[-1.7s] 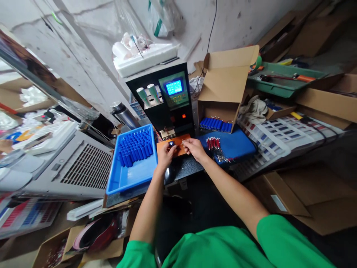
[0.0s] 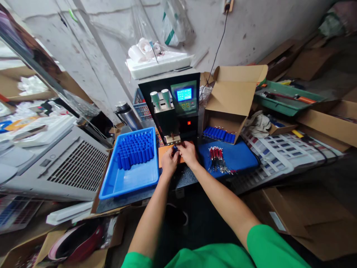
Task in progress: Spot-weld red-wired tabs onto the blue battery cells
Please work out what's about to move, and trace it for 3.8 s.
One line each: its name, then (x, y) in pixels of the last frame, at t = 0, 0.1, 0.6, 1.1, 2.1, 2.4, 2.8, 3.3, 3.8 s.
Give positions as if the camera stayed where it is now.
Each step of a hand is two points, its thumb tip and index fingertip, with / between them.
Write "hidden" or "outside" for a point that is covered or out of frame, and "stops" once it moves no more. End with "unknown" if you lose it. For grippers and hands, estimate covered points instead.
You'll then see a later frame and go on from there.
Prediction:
blue battery cell: (175, 149) (175, 150) (175, 150) (175, 150) (178, 151) (178, 152) (179, 149) (209, 138) (232, 133)
red and black tabbed wire: (177, 146) (178, 146) (178, 146) (178, 146) (182, 151) (182, 153) (183, 148) (218, 143) hidden
right hand: (176, 143)/(178, 147) (177, 142)/(179, 147) (176, 143)/(179, 148) (177, 143)/(179, 149) (180, 153)/(180, 152) (178, 154)/(178, 153) (181, 147)/(180, 153) (210, 139)/(209, 141) (224, 129)/(224, 131)

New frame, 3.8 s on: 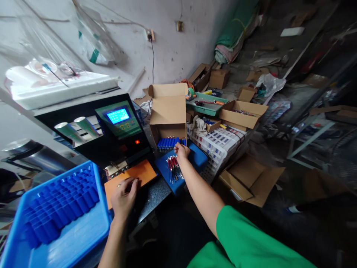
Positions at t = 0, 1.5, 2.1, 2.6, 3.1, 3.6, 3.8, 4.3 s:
red and black tabbed wire: hidden hidden (173, 160) (179, 151) (158, 169) (145, 185) (135, 191) (138, 191)
left hand: (138, 180)/(136, 180) (139, 180)/(137, 180) (138, 181)/(137, 181) (138, 181)/(137, 181) (153, 184)/(150, 180) (137, 192)/(139, 190) (136, 193)/(137, 197) (88, 221)/(85, 220)
right hand: (176, 142)/(177, 144) (179, 148)/(176, 148) (174, 157)/(175, 159) (178, 146)/(181, 146) (161, 160)/(164, 161) (145, 176)/(147, 177) (136, 194)/(138, 191) (140, 192)/(143, 193)

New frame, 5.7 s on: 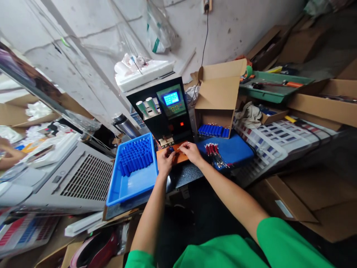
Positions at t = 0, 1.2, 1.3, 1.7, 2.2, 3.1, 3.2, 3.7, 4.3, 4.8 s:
left hand: (176, 151)/(174, 151) (175, 151)/(174, 148) (175, 151)/(174, 148) (175, 151)/(174, 149) (176, 151)/(175, 149) (169, 156)/(169, 153) (170, 159)/(170, 156) (172, 159)/(174, 161) (174, 161)/(174, 156) (178, 158)/(176, 150)
right hand: (180, 147)/(181, 149) (172, 146)/(173, 147) (172, 146)/(172, 147) (172, 146)/(172, 147) (176, 150)/(178, 152) (178, 149)/(182, 153) (178, 149)/(182, 153) (176, 152)/(179, 154) (177, 152)/(180, 153) (179, 146)/(181, 149)

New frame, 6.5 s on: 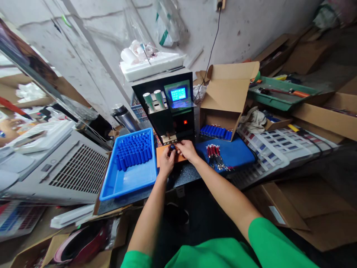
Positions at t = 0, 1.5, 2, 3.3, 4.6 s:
blue battery cell: (172, 148) (172, 149) (171, 149) (229, 130) (229, 131)
right hand: (174, 143)/(176, 147) (173, 145)/(175, 147) (176, 144)/(176, 148) (225, 134)/(224, 128) (226, 133)/(227, 128)

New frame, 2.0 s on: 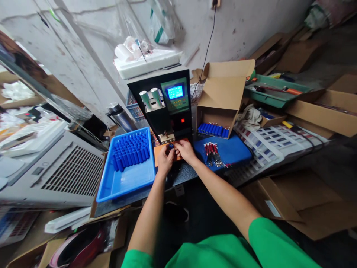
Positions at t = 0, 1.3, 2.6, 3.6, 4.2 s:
blue battery cell: (169, 148) (225, 128) stops
right hand: (174, 143)/(174, 146) (222, 132)/(221, 126) (223, 131)/(223, 126) (217, 140)/(216, 143) (215, 142)/(214, 145)

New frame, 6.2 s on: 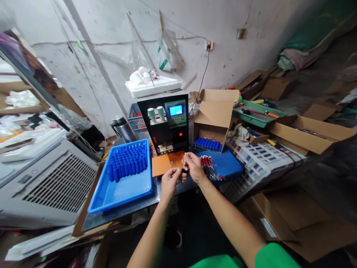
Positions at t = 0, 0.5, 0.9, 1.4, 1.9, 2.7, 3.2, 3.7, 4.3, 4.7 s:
red and black tabbed wire: (183, 165) (180, 168) (175, 170) (175, 166) (179, 162) (176, 157) (170, 155) stops
blue battery cell: hidden hidden hidden (118, 179) (121, 170) (169, 158) stops
left hand: (181, 168)/(182, 170) (178, 167)/(179, 169) (176, 170)/(176, 174) (123, 179)/(120, 180) (129, 170)/(124, 172) (173, 160)/(171, 157) stops
right hand: (184, 155)/(185, 159) (183, 158)/(183, 162) (175, 170)/(176, 171) (176, 165)/(178, 167) (180, 158)/(181, 160) (177, 154)/(177, 156) (170, 153)/(171, 156) stops

